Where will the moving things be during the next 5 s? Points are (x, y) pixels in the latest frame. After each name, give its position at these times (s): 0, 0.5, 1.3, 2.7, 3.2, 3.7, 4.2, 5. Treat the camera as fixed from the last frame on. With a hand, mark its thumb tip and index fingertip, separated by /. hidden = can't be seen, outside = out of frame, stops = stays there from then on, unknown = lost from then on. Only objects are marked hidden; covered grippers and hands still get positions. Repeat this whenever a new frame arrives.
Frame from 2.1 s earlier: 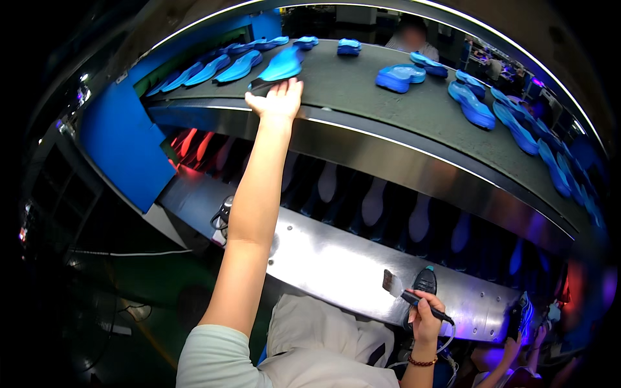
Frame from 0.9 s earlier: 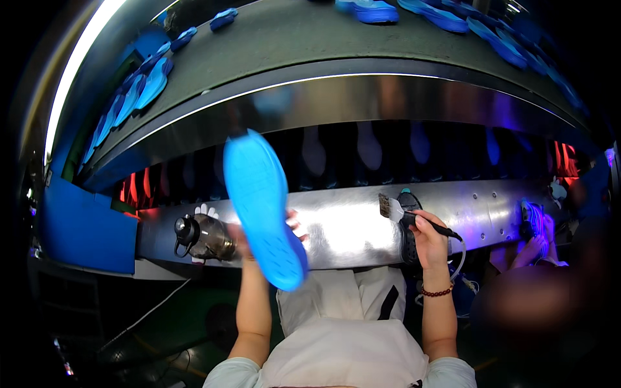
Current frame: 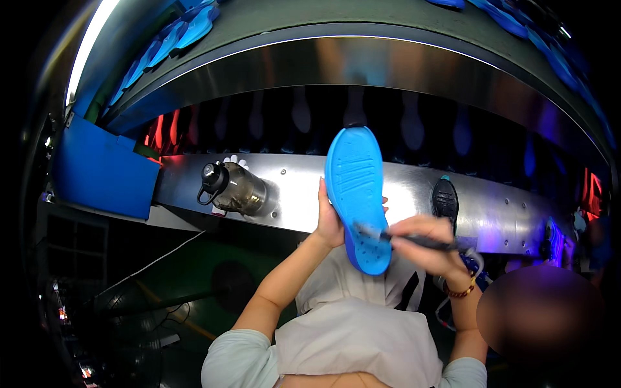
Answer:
black-handled glue brush: (403, 238) (413, 222) (424, 231) (427, 255) (445, 243) (411, 223) (407, 236) (411, 243)
blue shoe sole: (358, 199) (377, 200) (336, 162) (393, 231) (379, 216) (363, 204) (358, 200) (381, 147)
left hand: (320, 179)/(374, 177) (330, 176)/(386, 177) (277, 162)/(356, 139) (372, 217)/(383, 226) (335, 201)/(359, 207) (320, 170)/(374, 170) (310, 167)/(370, 163) (330, 184)/(370, 167)
right hand: (399, 239)/(397, 229) (401, 232)/(397, 217) (411, 249)/(408, 237) (418, 270)/(408, 260) (435, 247)/(431, 236) (403, 228)/(401, 215) (395, 249)/(392, 238) (413, 252)/(411, 238)

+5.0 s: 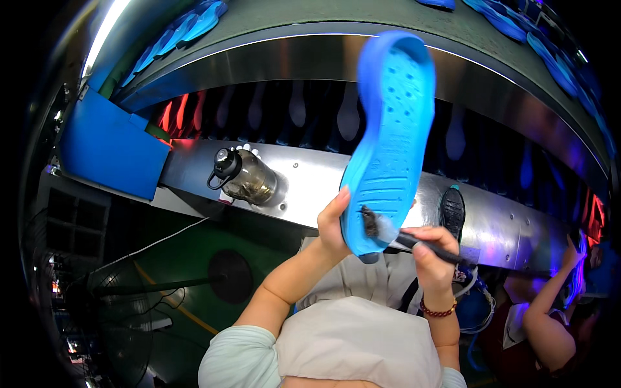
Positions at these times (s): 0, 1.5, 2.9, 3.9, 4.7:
black-handled glue brush: (412, 242) (435, 276) (465, 183) (476, 241) (473, 229)
blue shoe sole: (390, 145) (399, 232) (399, 202) (231, 9) (231, 9)
blue shoe sole: (437, 3) (437, 3) (437, 3) (437, 3) (390, 20)
left hand: (337, 177)/(378, 164) (386, 217)/(394, 222) (374, 186)/(396, 189) outside (335, 18)/(329, 4)
right hand: (413, 252)/(412, 238) (430, 275)/(421, 271) (458, 183)/(459, 175) (487, 237)/(476, 233) (476, 229)/(475, 220)

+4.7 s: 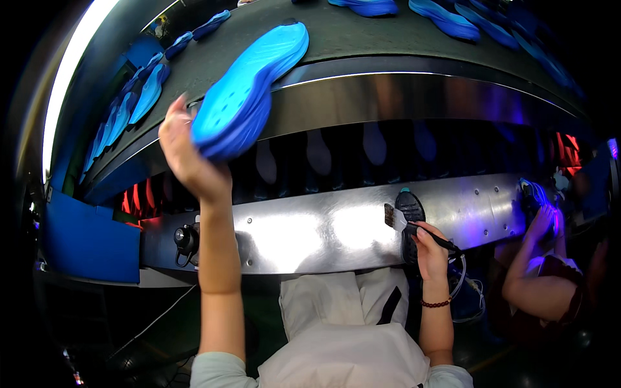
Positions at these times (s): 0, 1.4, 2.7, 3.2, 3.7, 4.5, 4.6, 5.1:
black-handled glue brush: (419, 231) (382, 233) (382, 278) (372, 286) (383, 282) (412, 251) (407, 261) (366, 271)
blue shoe sole: (246, 89) (339, 247) (277, 219) (330, 190) (357, 247) (332, 247) (327, 247) (325, 231)
left hand: (200, 112)/(199, 91) (296, 230)/(349, 221) (230, 230)/(293, 192) (287, 243)/(320, 212) (327, 242)/(354, 242) (284, 237)/(315, 235) (274, 234)/(305, 228) (287, 215)/(337, 203)
right hand: (422, 230)/(419, 221) (368, 245)/(364, 234) (377, 281)/(369, 274) (371, 296)/(361, 285) (379, 293)/(369, 287) (400, 261)/(392, 251) (400, 269)/(392, 261) (357, 270)/(353, 263)

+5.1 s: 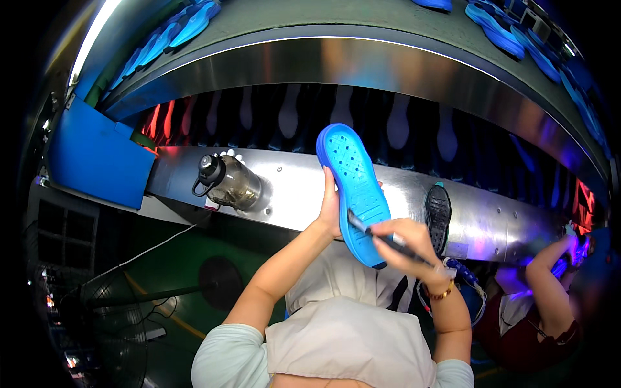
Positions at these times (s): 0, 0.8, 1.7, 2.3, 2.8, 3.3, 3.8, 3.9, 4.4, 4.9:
black-handled glue brush: (390, 242) (411, 254) (394, 287) (434, 271) (439, 213) (459, 236) (458, 241) (456, 242) (454, 226) (458, 234)
blue shoe sole: (354, 194) (331, 169) (385, 144) (395, 228) (397, 208) (367, 139) (222, 7) stops
left hand: (320, 169)/(372, 171) (280, 141)/(355, 138) (334, 157)/(368, 150) (378, 214)/(386, 220) (365, 194)/(386, 198) (289, 161)/(329, 147) (351, 165)/(363, 168) (348, 256)/(354, 262) (346, 311)/(358, 309) (345, 314)/(352, 315)
right hand: (381, 239)/(379, 230) (405, 265)/(401, 254) (386, 296)/(379, 286) (430, 275)/(415, 270) (432, 217)/(426, 207) (467, 241)/(459, 230) (463, 240)/(460, 232) (462, 243)/(458, 236) (458, 226)/(453, 218) (464, 235)/(459, 228)

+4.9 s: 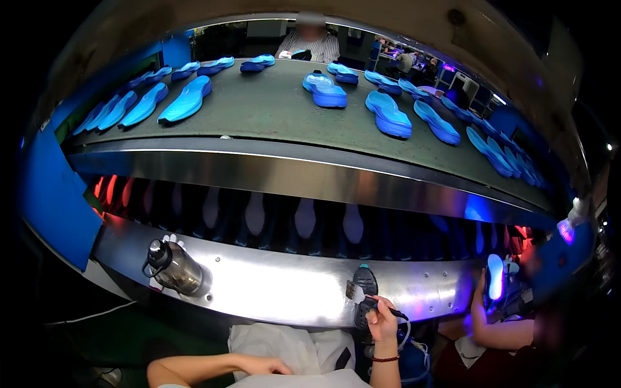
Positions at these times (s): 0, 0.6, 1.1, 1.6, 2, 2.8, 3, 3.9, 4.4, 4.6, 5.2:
black-handled glue brush: (375, 303) (382, 305) (380, 310) (386, 300) (388, 295) (344, 267) (325, 296) (356, 316) (358, 324) (354, 314) (355, 327)
blue shoe sole: (324, 89) (324, 89) (315, 87) (314, 126) (267, 205) (318, 297) (305, 284) (301, 277) (273, 256) (273, 250) (338, 245)
left hand: (285, 380)/(293, 381) (256, 384)/(255, 386) (347, 98)/(344, 73) (312, 126)/(306, 114) (235, 241)/(261, 229) (287, 277)/(330, 277) (279, 268)/(315, 265) (265, 265)/(318, 261) (233, 254)/(299, 240) (230, 252)/(294, 234) (288, 282)/(316, 267)
right hand: (381, 302)/(375, 298) (388, 304)/(383, 300) (385, 306)/(380, 299) (390, 297)/(384, 291) (385, 294)/(385, 285) (338, 268)/(336, 260) (318, 295)/(318, 286) (344, 325)/(339, 317) (348, 333)/(341, 324) (347, 321)/(342, 310) (351, 334)/(345, 321)

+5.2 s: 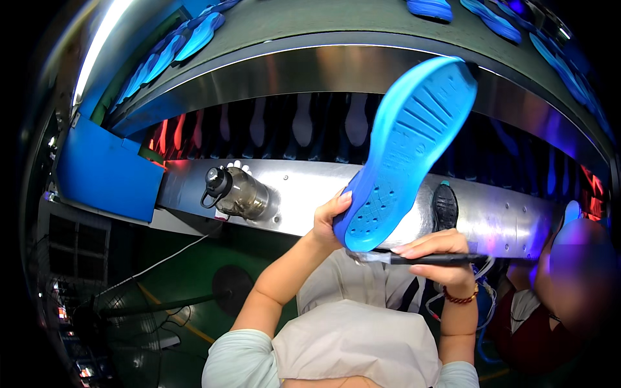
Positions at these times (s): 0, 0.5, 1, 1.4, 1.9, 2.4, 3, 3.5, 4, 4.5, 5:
black-handled glue brush: (415, 258) (423, 264) (442, 237) (440, 230) (418, 221) (417, 245) (425, 257) (418, 239) (423, 252) (416, 280) (436, 263)
blue shoe sole: (406, 153) (405, 226) (385, 217) (376, 205) (375, 214) (363, 211) (344, 192) (373, 149) (395, 133) (409, 215) (399, 227)
left hand: (337, 195)/(375, 176) (384, 213)/(397, 223) (347, 201)/(372, 208) (322, 191)/(354, 194) (342, 179)/(389, 186) (319, 183)/(379, 177) (289, 164)/(356, 150) (332, 190)/(373, 166) (335, 169)/(369, 148) (383, 202)/(401, 206) (379, 216)/(389, 220)
right hand: (411, 266)/(405, 249) (418, 274)/(407, 265) (432, 248)/(427, 236) (435, 239)/(430, 224) (408, 226)/(405, 215) (408, 248)/(405, 234) (412, 264)/(411, 247) (414, 249)/(413, 233) (411, 261)/(409, 248) (414, 281)/(403, 274) (437, 265)/(422, 261)

